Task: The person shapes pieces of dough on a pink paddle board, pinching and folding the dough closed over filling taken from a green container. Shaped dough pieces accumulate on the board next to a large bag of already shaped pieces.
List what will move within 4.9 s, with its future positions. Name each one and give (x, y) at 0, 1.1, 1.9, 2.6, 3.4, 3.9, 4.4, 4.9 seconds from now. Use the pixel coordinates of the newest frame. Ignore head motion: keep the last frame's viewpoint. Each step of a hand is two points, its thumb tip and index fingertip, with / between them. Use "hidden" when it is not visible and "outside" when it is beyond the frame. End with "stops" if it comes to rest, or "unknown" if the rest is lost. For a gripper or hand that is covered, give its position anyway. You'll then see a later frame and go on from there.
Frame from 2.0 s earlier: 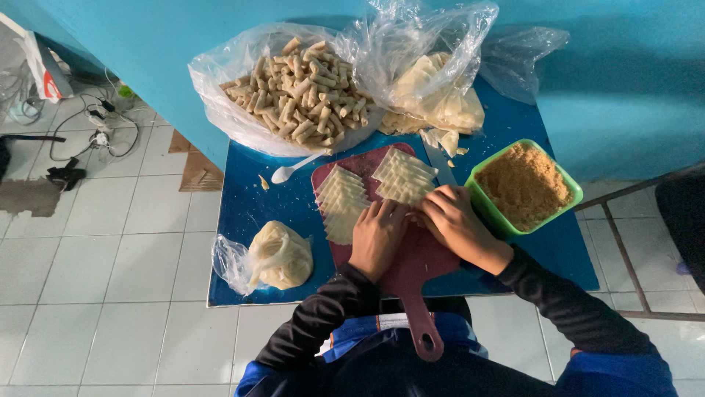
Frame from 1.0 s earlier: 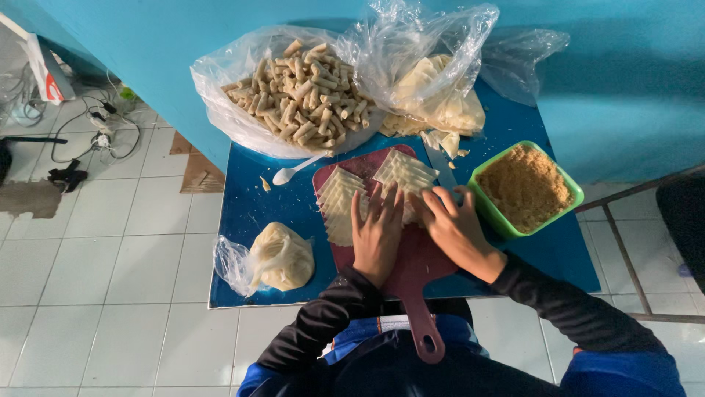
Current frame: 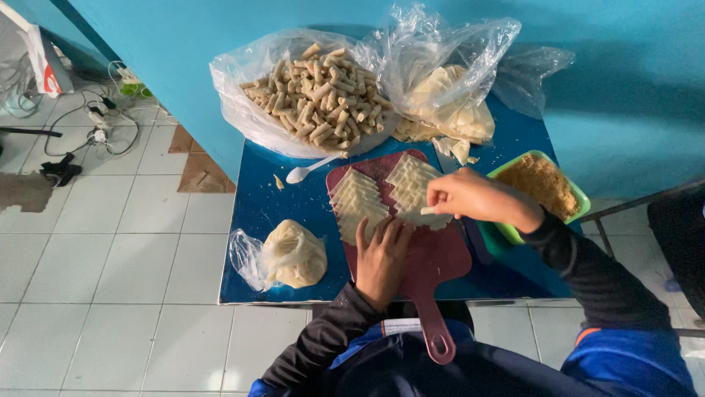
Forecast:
pinch of brown filling: hidden (513, 207) (420, 218) (428, 220) stops
left hand: (403, 247)/(410, 224) (356, 243)/(358, 228) (401, 246)/(414, 224) (404, 237)/(412, 217) (383, 236)/(382, 224) (340, 247)/(341, 230) (355, 262)/(357, 240) (355, 263)/(365, 234)
right hand: (425, 200)/(426, 198) (511, 208)/(511, 201) (416, 219)/(415, 212) (431, 219)/(428, 213) (525, 222)/(518, 209) (521, 201)/(522, 199) (372, 225)/(373, 223) (372, 231)/(370, 225)

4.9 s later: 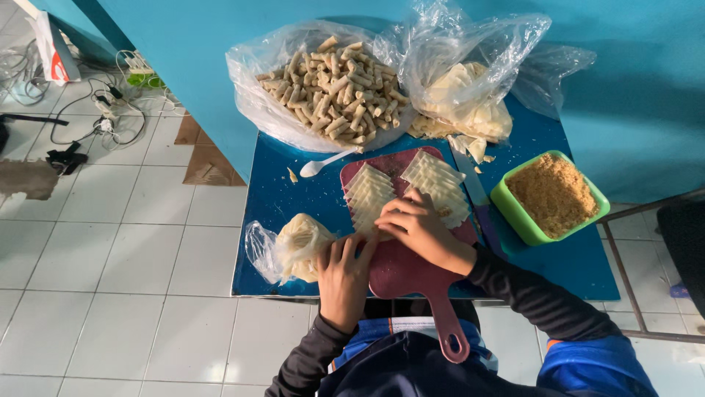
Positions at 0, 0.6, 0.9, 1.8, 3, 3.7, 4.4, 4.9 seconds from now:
thin pale dough wrapper: (370, 228) (370, 228) (370, 228) (390, 226) (384, 225) (385, 227) (387, 231) (382, 222)
left hand: (364, 260)/(375, 230) (356, 253)/(358, 231) (357, 241)/(354, 228) (371, 228)/(366, 220) (372, 236)/(371, 223) (374, 238)/(374, 223) (365, 243)/(371, 230) (373, 224)/(366, 216)
right hand: (381, 228)/(379, 222) (384, 227)/(383, 222) (379, 225)/(381, 220) (402, 225)/(405, 218) (389, 230)/(384, 218) (396, 240)/(387, 229) (392, 237)/(383, 227) (383, 220)/(382, 212)

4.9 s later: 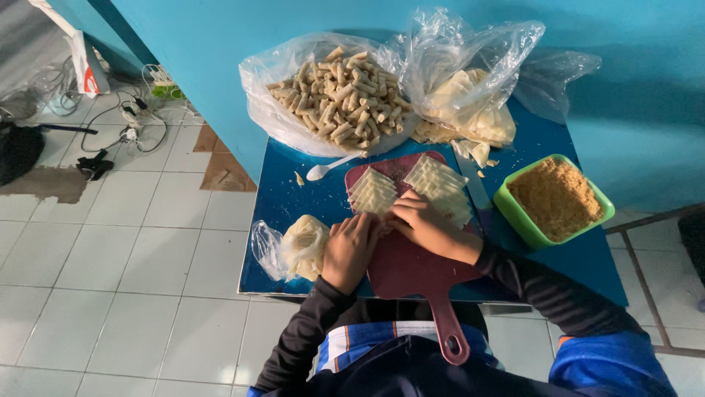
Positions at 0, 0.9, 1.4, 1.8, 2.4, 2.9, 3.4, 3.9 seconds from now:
left hand: (380, 229)/(373, 220) (375, 237)/(376, 226) (381, 231)/(375, 222) (377, 225)/(373, 223) (377, 234)/(378, 222) (374, 231)/(379, 212) (375, 229)/(379, 210) (379, 227)/(378, 201)

